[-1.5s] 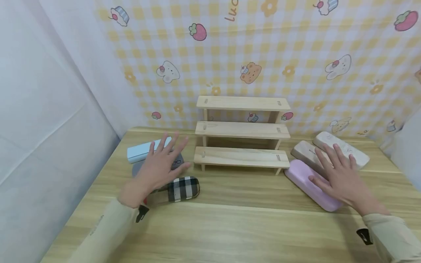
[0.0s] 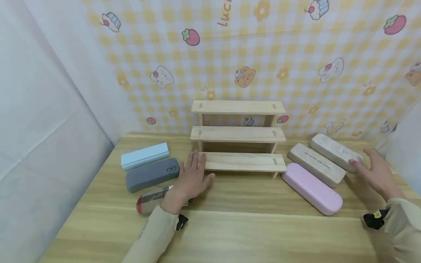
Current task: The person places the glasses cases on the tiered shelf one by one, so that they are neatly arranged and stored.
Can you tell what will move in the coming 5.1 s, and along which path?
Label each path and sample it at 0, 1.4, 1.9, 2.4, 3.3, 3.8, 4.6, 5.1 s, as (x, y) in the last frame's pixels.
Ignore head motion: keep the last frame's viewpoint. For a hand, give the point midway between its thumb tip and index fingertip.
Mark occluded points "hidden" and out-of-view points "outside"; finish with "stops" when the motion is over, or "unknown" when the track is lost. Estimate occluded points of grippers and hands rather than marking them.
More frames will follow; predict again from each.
white patterned glasses case: (337, 152) (339, 151) (353, 140) (346, 126) (254, 101) (236, 102) (220, 99) (218, 101)
right hand: (360, 153) (345, 158) (365, 146) (353, 126) (262, 102) (244, 100) (227, 97) (225, 98)

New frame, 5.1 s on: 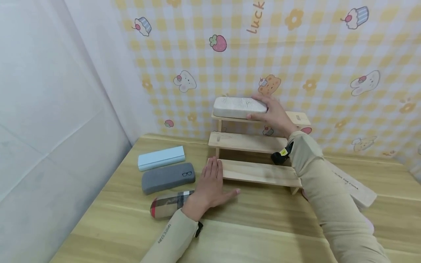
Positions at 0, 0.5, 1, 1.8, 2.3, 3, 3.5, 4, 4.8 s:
beige glasses case with lettering: (344, 182) (344, 182) (344, 182) (344, 182) (344, 182) (344, 182) (344, 182) (344, 182) (355, 186)
right hand: (247, 105) (247, 105) (247, 106) (248, 106) (308, 115) (369, 161) (371, 179) (366, 185) (357, 188)

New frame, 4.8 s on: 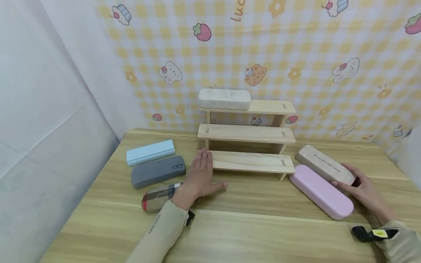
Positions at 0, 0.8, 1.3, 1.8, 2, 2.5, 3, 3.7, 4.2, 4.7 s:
beige glasses case with lettering: (326, 166) (332, 164) (346, 152) (331, 124) (317, 116) (300, 106) (289, 104) (282, 102) (281, 101) (279, 100)
right hand: (339, 172) (347, 170) (362, 159) (347, 129) (333, 118) (311, 107) (301, 102) stops

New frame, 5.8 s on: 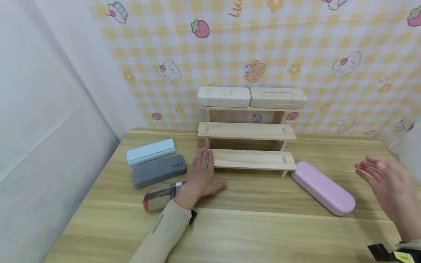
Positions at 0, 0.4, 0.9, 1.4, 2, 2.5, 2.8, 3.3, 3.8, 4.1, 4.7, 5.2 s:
pink glasses case: (323, 188) (323, 188) (323, 187) (322, 187) (337, 184) (338, 166) (326, 156) (296, 145) (274, 135) (260, 130) (241, 126) (231, 124)
right hand: (370, 162) (352, 178) (338, 189) (331, 192) (346, 189) (349, 173) (336, 161) (306, 147) (283, 136) (270, 131) (251, 126) (241, 123)

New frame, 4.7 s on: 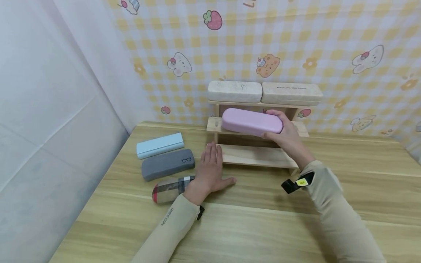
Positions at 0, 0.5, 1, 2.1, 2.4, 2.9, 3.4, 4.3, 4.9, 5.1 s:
pink glasses case: (252, 122) (241, 120) (235, 118) (232, 120) stops
right hand: (262, 122) (252, 120) (244, 117) (246, 119) (260, 121) (310, 127) (309, 143) unknown

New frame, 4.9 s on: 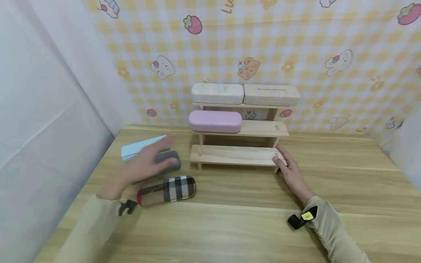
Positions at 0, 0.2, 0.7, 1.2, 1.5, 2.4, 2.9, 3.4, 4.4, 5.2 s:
light blue glasses case: (142, 148) (142, 148) (142, 148) (142, 148) (146, 147) (146, 148) (145, 148) (142, 143) (152, 122) (203, 113)
left hand: (173, 148) (141, 142) (114, 142) (117, 147) (122, 148) (126, 150) (125, 151) (125, 150) (129, 129) (179, 114)

